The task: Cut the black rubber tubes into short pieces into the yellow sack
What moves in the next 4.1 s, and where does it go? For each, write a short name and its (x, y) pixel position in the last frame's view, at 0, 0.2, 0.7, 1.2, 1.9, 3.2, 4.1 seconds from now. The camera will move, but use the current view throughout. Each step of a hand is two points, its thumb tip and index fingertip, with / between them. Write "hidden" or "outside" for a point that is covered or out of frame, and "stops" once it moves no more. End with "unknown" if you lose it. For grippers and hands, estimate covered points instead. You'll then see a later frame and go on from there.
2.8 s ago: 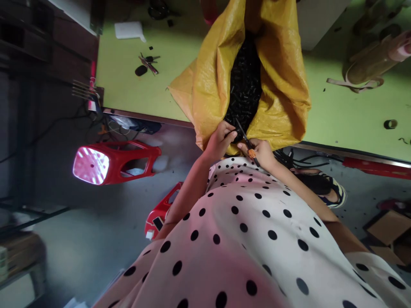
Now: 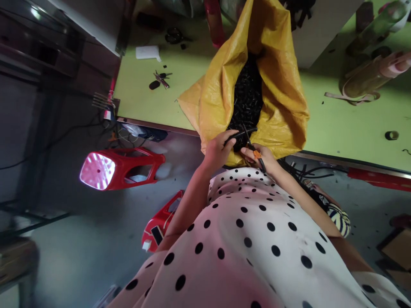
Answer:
orange-and-black scissors: hidden (252, 149) (249, 151) (252, 152) (252, 149) (265, 145) (251, 151)
left hand: (235, 140)/(240, 133) (233, 139)/(239, 134) (228, 137)/(232, 131) (239, 139)/(238, 137) (241, 137)/(240, 135) (235, 131)/(236, 129) (235, 138)/(238, 136)

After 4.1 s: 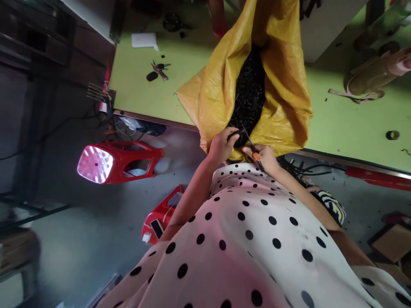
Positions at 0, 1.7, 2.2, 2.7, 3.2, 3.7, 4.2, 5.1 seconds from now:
orange-and-black scissors: (252, 148) (286, 158) (274, 167) (296, 165) (283, 165) (280, 157) (267, 160) (262, 170)
bundle of black rubber tubes: (233, 133) (128, 115) (130, 108) (189, 111) (220, 107) (250, 130) (236, 126) (234, 131)
right hand: (240, 149)/(256, 159) (272, 164)/(278, 165) (261, 167)/(266, 164) (281, 160)/(284, 162) (269, 165)/(274, 165) (266, 159)/(270, 159) (259, 175)/(263, 165) (256, 181)/(254, 175)

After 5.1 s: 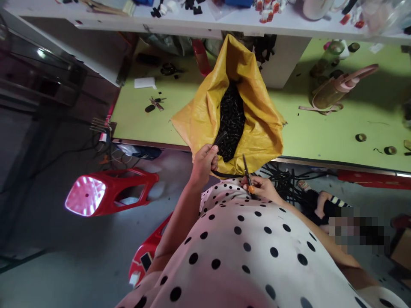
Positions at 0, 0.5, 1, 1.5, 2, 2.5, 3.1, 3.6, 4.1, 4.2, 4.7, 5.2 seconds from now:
orange-and-black scissors: (249, 178) (253, 171) (247, 161) (239, 158) (235, 157) (236, 155) (248, 137) (241, 160) (240, 159) (239, 158) (244, 147) (244, 161)
bundle of black rubber tubes: (218, 145) (217, 139) (219, 146) (225, 150) (219, 146) (223, 150) (231, 151) (227, 147) (227, 149) (223, 148) (232, 156) (225, 145)
left hand: (220, 145)/(215, 153) (218, 140)/(215, 148) (223, 147)/(221, 147) (226, 152)/(228, 150) (221, 148)/(222, 146) (223, 153)/(226, 150) (232, 155)/(232, 152) (227, 151)/(228, 149) (226, 152)/(229, 150) (224, 151)/(227, 150) (236, 158)/(238, 156) (224, 149)/(225, 146)
right hand: (243, 189)/(242, 184) (244, 184)/(251, 169) (246, 169)/(243, 160) (233, 166)/(237, 161) (225, 161)/(234, 162) (227, 157)/(234, 162) (235, 142)/(240, 134) (235, 167)/(241, 162) (232, 163)/(243, 164) (229, 163)/(242, 162) (232, 152)/(242, 146) (236, 166)/(242, 163)

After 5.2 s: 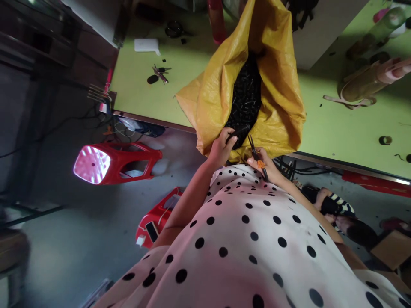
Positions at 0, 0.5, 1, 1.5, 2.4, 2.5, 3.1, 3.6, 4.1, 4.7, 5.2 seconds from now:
orange-and-black scissors: (255, 154) (252, 149) (247, 148) (263, 139) (252, 155) (251, 155) (258, 143) (255, 155) (251, 152) (262, 138) (252, 154)
bundle of black rubber tubes: (236, 133) (239, 139) (231, 135) (246, 149) (238, 140) (237, 140) (240, 150) (235, 131) (235, 138) (243, 146) (238, 136)
left hand: (234, 137)/(235, 134) (238, 143)/(242, 138) (232, 138)/(235, 134) (248, 152)/(249, 148) (237, 143)/(242, 140) (236, 143)/(241, 139) (244, 152)/(247, 148) (233, 137)/(233, 133) (235, 141)/(238, 137) (246, 151)/(247, 145) (237, 139)/(240, 135)
right hand: (247, 159)/(252, 155) (240, 152)/(250, 151) (236, 147)/(248, 150) (247, 140)/(254, 137) (240, 157)/(252, 155) (240, 157)/(252, 157) (242, 144)/(250, 142) (241, 162)/(254, 153) (238, 153)/(251, 153) (245, 137)/(256, 134) (238, 158)/(251, 152)

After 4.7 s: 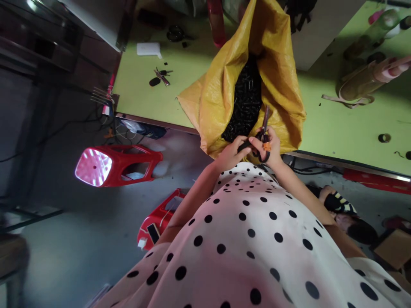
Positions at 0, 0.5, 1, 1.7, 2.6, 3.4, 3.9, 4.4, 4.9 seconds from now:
orange-and-black scissors: (264, 136) (254, 152) (250, 149) (257, 152) (257, 142) (254, 151) (260, 141) (256, 156) (253, 153)
bundle of black rubber tubes: (245, 145) (239, 135) (232, 137) hidden (240, 144) (239, 139) (243, 151) (238, 137) (236, 141)
left hand: (248, 150)/(249, 143) (238, 138)/(241, 134) (234, 139)/(238, 135) unknown
right hand: (247, 135)/(258, 132) (240, 156)/(252, 150) (237, 150)/(253, 153) (244, 158)/(256, 151) (242, 144)/(252, 142) (242, 152)/(254, 152) (245, 142)/(254, 141) (242, 163)/(253, 154) (241, 154)/(254, 158)

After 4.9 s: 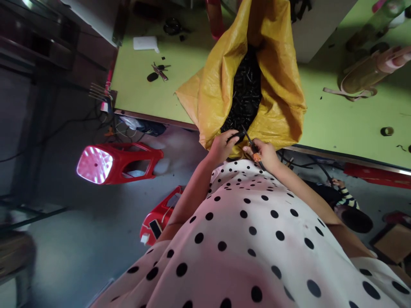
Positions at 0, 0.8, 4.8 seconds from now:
orange-and-black scissors: (253, 147) (254, 151) (240, 160)
bundle of black rubber tubes: (236, 135) (240, 136) (124, 125)
right hand: (241, 148)/(255, 152) (241, 158)/(250, 153) (231, 166)/(231, 156)

